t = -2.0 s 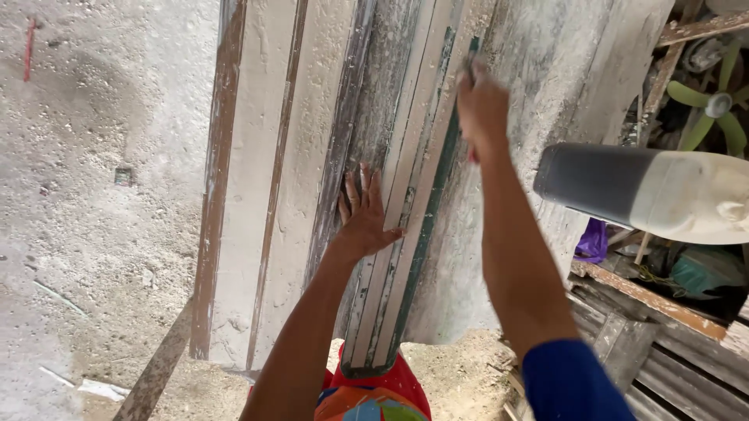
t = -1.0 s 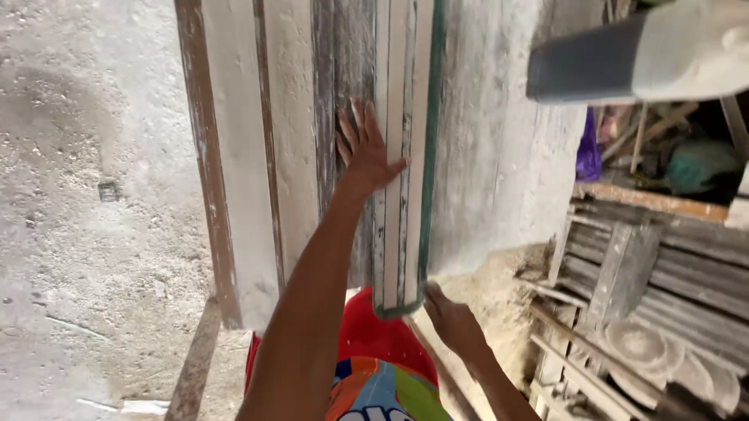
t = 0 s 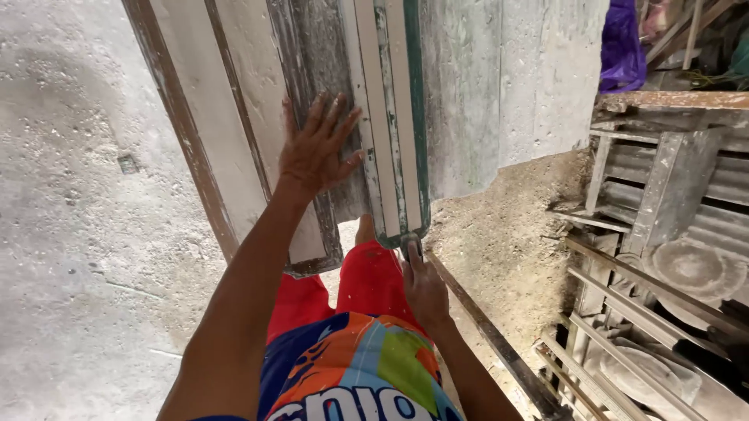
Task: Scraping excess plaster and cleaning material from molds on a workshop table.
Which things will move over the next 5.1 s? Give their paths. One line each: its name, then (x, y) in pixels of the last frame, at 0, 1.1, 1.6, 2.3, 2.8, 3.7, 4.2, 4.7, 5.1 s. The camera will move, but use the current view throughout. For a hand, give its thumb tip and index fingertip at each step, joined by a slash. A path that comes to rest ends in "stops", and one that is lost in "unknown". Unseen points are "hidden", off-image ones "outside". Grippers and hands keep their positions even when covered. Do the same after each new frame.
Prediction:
small metal scraper with red handle: (413, 253) (398, 118) (398, 97) (386, 7) outside outside outside outside (400, 154)
left hand: (364, 153)/(358, 107) (357, 142)/(346, 95) (358, 143)/(345, 97) (353, 139)/(333, 90) stops
right hand: (404, 259)/(412, 236) (393, 130)/(402, 106) (390, 100)/(395, 80) (381, 11)/outside outside outside outside outside (393, 155)/(398, 130)

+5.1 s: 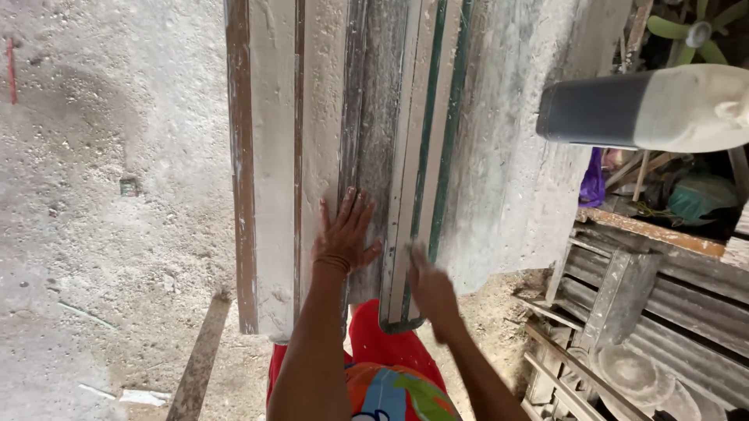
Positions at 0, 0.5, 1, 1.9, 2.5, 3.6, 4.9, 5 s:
small metal scraper with red handle: (417, 260) (433, 122) (431, 123) (414, 358) (409, 361) (390, 327) (406, 168) (396, 239)
left hand: (377, 241)/(369, 202) (379, 239)/(370, 200) (379, 241)/(370, 199) (379, 245)/(372, 203) (377, 255)/(358, 205) (368, 267)/(369, 209) (361, 267)/(362, 208) (362, 267)/(364, 208)
right hand: (411, 261)/(418, 238) (430, 129)/(442, 112) (426, 128)/(439, 108) (410, 362)/(415, 343) (401, 370)/(415, 346) (386, 307)/(396, 285) (398, 178)/(401, 172) (393, 235)/(402, 214)

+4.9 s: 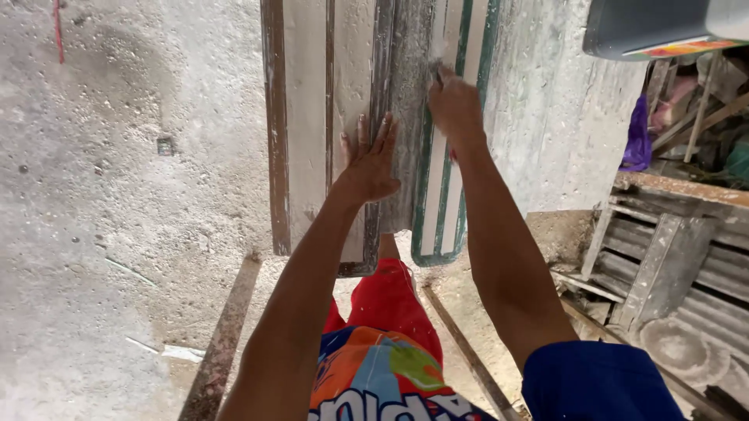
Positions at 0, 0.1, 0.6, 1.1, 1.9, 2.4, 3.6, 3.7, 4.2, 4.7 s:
small metal scraper with red handle: (440, 80) (429, 159) (438, 101) (438, 40) (440, 51) (430, 148) (422, 314) (428, 297) (455, 246) (454, 245)
left hand: (392, 186)/(393, 120) (393, 185)/(396, 119) (390, 184)/(392, 118) (389, 181)/(391, 116) (390, 183)/(391, 120) (394, 187)/(393, 122) (332, 151)/(347, 74) (333, 151)/(348, 74) (331, 152)/(344, 76) (318, 129)/(336, 57)
right hand: (432, 88)/(435, 87) (426, 153)/(436, 132) (431, 101)/(438, 91) (429, 46)/(437, 26) (432, 54)/(441, 35) (423, 150)/(434, 125) (420, 292)/(419, 298) (434, 279)/(423, 290) (452, 251)/(458, 238) (453, 245)/(465, 231)

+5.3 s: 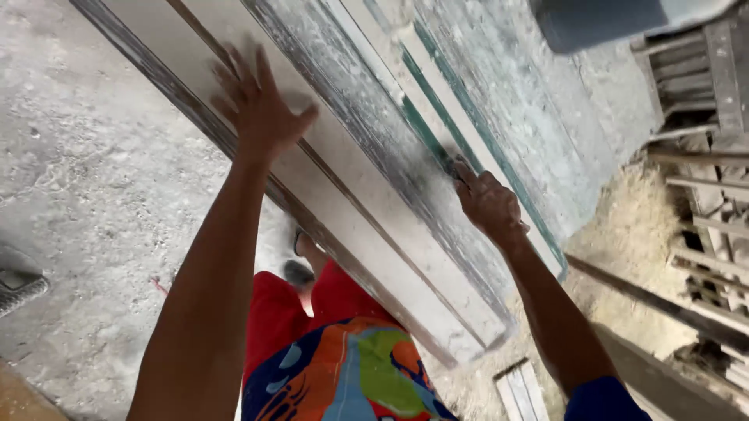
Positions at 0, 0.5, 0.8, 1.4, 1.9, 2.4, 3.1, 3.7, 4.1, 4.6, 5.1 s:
small metal scraper with red handle: (458, 171) (445, 163) (396, 86) (412, 110) (380, 74) outside (357, 19) outside outside outside outside
left hand: (320, 109)/(257, 50) (321, 124)/(262, 52) (319, 120)/(265, 50) outside outside outside outside outside outside outside outside
right hand: (458, 184)/(460, 163) (438, 171)/(437, 149) (396, 106)/(400, 88) (401, 116)/(405, 97) (379, 88)/(380, 60) (334, 23)/outside (347, 34)/(348, 2) (315, 9)/outside (317, 8)/outside outside outside

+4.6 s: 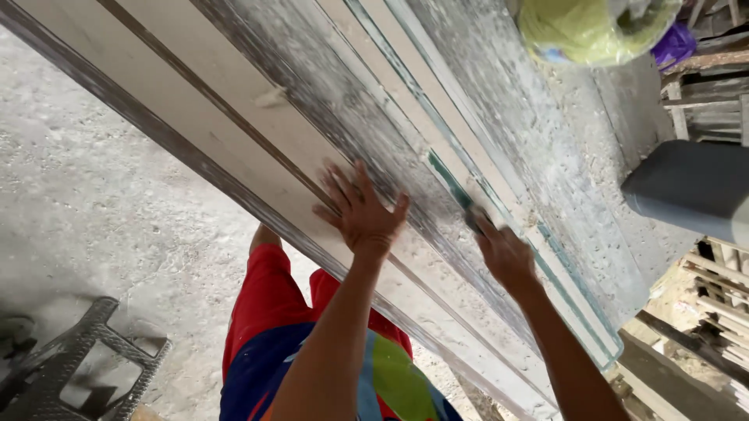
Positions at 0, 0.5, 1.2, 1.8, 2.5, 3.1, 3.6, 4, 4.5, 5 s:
small metal scraper with red handle: (479, 221) (471, 229) (405, 139) (426, 155) (412, 144) (358, 68) (320, 26) (373, 95) (329, 64) (316, 45)
left hand: (404, 193)/(355, 162) (337, 130)/(277, 95) (287, 61)/(220, 34) (283, 58)/(217, 29) (282, 62)/(220, 32) (285, 64)/(227, 34) (281, 60)/(220, 29) (291, 69)/(226, 34) outside outside
right hand: (472, 233)/(473, 209) (464, 238)/(465, 214) (412, 166)/(409, 139) (424, 168)/(421, 139) (409, 156)/(408, 128) (361, 86)/(365, 59) (330, 41)/(332, 10) (365, 102)/(361, 67) (324, 77)/(323, 39) (313, 61)/(308, 21)

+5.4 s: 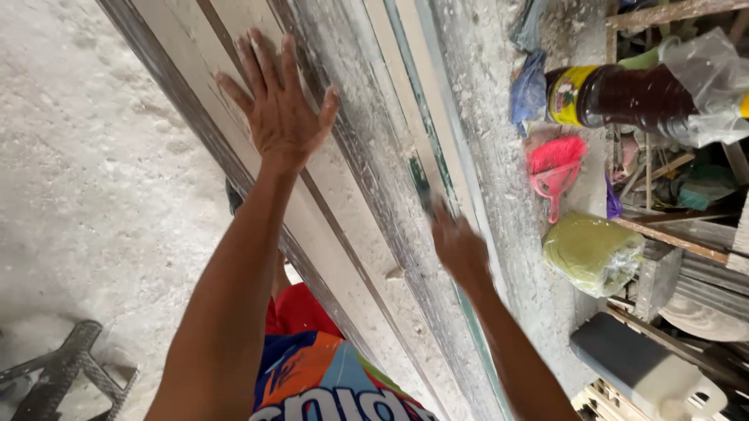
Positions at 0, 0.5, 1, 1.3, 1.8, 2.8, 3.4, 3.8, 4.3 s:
small metal scraper with red handle: (437, 209) (436, 196) (417, 141) (409, 149) (408, 135) (383, 48) (366, 34) (390, 89) (377, 67)
left hand: (333, 81)/(285, 32) (333, 79)/(285, 30) (326, 83)/(281, 32) (329, 82)/(283, 34) (330, 83)/(286, 35) (329, 84)/(285, 34) outside outside outside
right hand: (433, 214)/(436, 188) (431, 202)/(434, 177) (413, 153)/(417, 126) (412, 163)/(415, 136) (408, 150)/(413, 123) (382, 60)/(389, 31) (365, 54)/(372, 27) (383, 108)/(388, 79) (372, 82)/(378, 57)

